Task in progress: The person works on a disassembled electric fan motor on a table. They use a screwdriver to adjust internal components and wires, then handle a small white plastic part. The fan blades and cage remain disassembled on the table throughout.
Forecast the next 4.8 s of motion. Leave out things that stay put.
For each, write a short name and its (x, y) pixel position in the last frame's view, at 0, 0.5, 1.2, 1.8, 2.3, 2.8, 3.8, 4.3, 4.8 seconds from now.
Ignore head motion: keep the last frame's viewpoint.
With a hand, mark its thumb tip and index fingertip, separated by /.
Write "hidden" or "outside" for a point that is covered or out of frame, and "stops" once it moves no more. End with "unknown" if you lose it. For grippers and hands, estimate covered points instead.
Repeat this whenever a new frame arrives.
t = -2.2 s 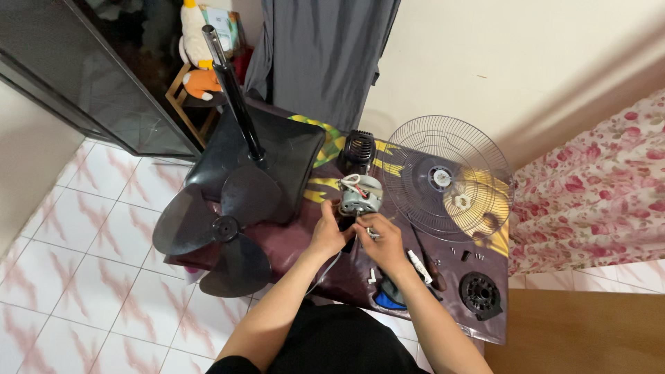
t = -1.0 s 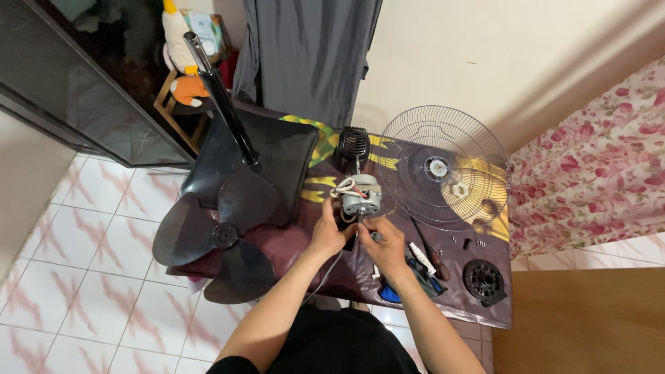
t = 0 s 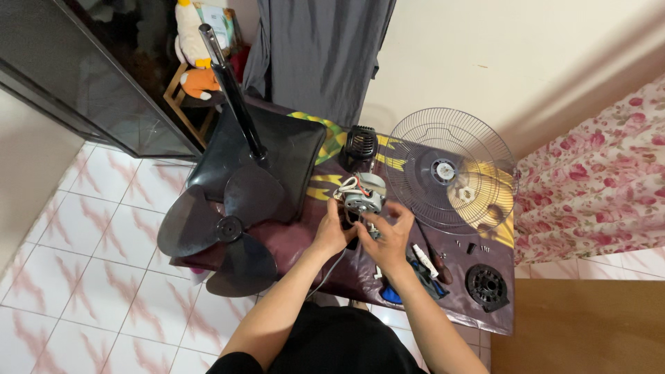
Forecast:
grey fan motor with wires and black neck: (364, 194) (367, 199) (368, 199) (368, 197) (376, 194) (379, 195) (379, 190) (377, 186) (378, 183)
left hand: (359, 227)/(340, 203) (351, 223)/(351, 198) (343, 205)/(343, 198) (341, 202)/(343, 191) (350, 205)/(348, 195) (357, 209)/(354, 199) (356, 201)/(352, 194) (358, 198)/(350, 195) (355, 189)/(352, 185)
right hand: (359, 225)/(366, 215) (363, 231)/(366, 222) (367, 231)/(370, 222) (369, 229)/(371, 221) (375, 226)/(377, 217) (377, 227)/(381, 218) (379, 219)/(382, 211) (379, 214)/(381, 206) (385, 209)/(387, 202)

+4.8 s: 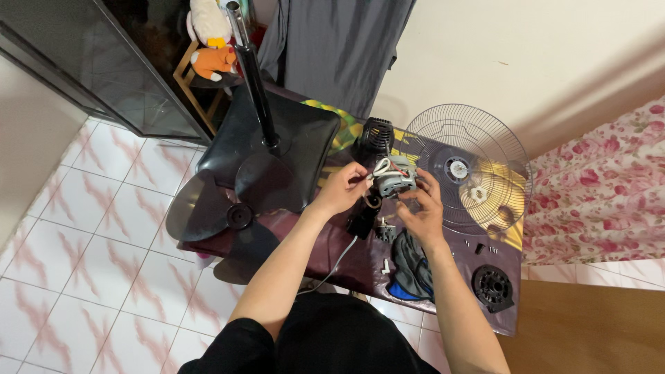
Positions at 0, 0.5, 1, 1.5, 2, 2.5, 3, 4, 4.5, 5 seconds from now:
grey fan motor with wires and black neck: (394, 178) (389, 179) (388, 178) (389, 178) (387, 187) (383, 190) (386, 189) (380, 192) (377, 189) (374, 190)
left hand: (369, 183)/(367, 179) (369, 179)/(366, 173) (364, 190)/(365, 184) (368, 192)/(363, 184) (366, 198)/(361, 190) (362, 205)/(363, 201) (362, 198)/(364, 189) (368, 222)/(363, 185) (368, 219)/(357, 174) (368, 220)/(356, 178)
right hand: (399, 204)/(401, 197) (395, 205)/(398, 198) (387, 205)/(392, 197) (380, 204)/(386, 197) (378, 213)/(384, 207) (381, 218)/(385, 213) (384, 220)/(388, 212) (370, 219)/(378, 213) (387, 215)/(389, 209) (405, 222)/(407, 220)

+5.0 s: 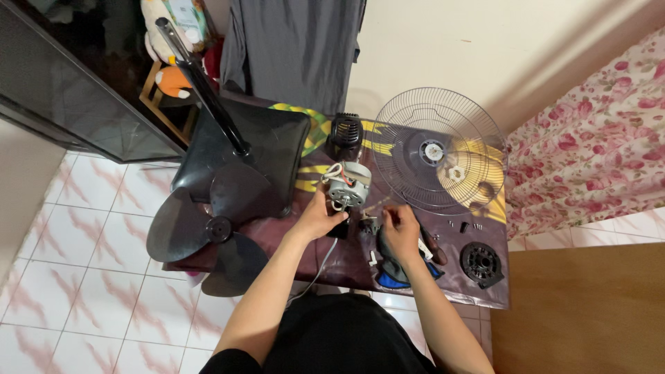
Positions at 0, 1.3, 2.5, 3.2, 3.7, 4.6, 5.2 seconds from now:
small white plastic and metal gearbox: (370, 224) (374, 220) (343, 213) (345, 209) (349, 208) (352, 207) (355, 202)
right hand: (385, 213)/(387, 210) (371, 230)/(376, 213) (337, 224)/(354, 211) (342, 221)/(357, 214) (347, 220)/(364, 210) (347, 223)/(384, 180) (354, 219)/(375, 170)

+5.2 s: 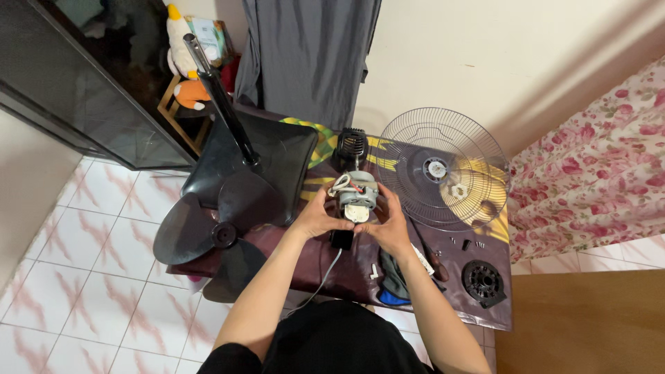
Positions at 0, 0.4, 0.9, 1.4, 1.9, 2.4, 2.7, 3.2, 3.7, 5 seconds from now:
small white plastic and metal gearbox: (356, 213) (360, 195) (356, 194) (357, 194) (360, 195) (357, 195) (353, 195) (349, 197) (350, 196) (359, 197)
left hand: (352, 227)/(341, 181) (359, 206)/(353, 189) (355, 200)/(354, 190) (355, 202)/(352, 195) (352, 200)/(347, 199) (350, 197)/(342, 186) (346, 197)/(345, 185) (345, 197)/(342, 185) (349, 199)/(343, 187) (355, 205)/(351, 187)
right hand: (354, 230)/(377, 183) (365, 206)/(373, 190) (364, 201)/(366, 196) (366, 202)/(369, 197) (369, 199)/(371, 196) (359, 203)/(367, 196) (363, 200)/(365, 194) (364, 206)/(365, 197) (359, 202)/(365, 198) (362, 209)/(364, 195)

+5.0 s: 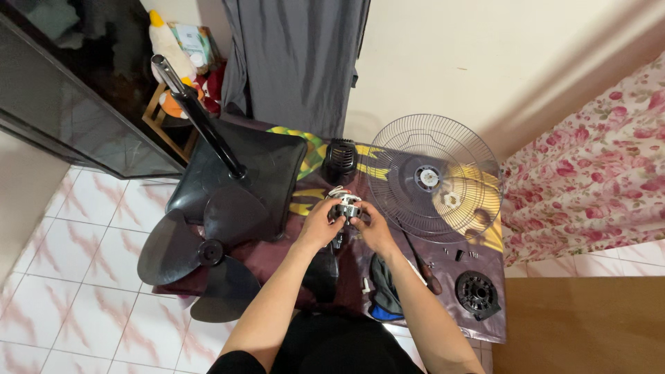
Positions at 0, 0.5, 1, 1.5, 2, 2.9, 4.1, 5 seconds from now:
left hand: (344, 219)/(339, 200) (350, 214)/(342, 197) (345, 211)/(343, 199) (341, 209)/(339, 197) (344, 203)/(336, 195) (347, 216)/(335, 197) stops
right hand: (352, 221)/(355, 206) (355, 223)/(355, 205) (357, 225)/(357, 206) (356, 225)/(355, 203) (353, 220)/(351, 204) (355, 224)/(355, 212) (396, 262)/(394, 257) (439, 270)/(443, 267)

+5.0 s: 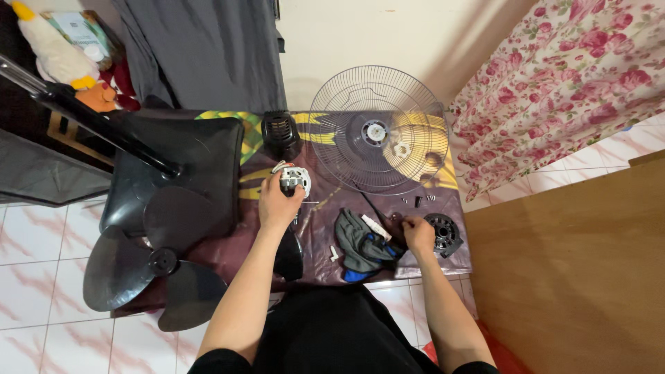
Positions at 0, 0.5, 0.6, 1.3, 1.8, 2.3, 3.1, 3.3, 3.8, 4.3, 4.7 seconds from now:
screwdriver with dark red handle: (382, 218) (382, 218) (382, 218) (382, 218) (382, 218) (382, 218) (382, 218) (382, 218) (382, 218) (385, 214) (383, 197)
small metal screw: hidden hidden (394, 211) (342, 190) (301, 172) (300, 172) hidden hidden hidden hidden hidden
right hand: (403, 221)/(406, 218) (394, 212)/(395, 211) (395, 211)/(396, 210) (344, 193)/(344, 190) (306, 175)/(305, 172) (301, 174)/(306, 170) (336, 180)/(334, 184) (363, 203)/(368, 208) (392, 229)/(397, 221) (393, 229)/(404, 221) (384, 194)/(396, 179)

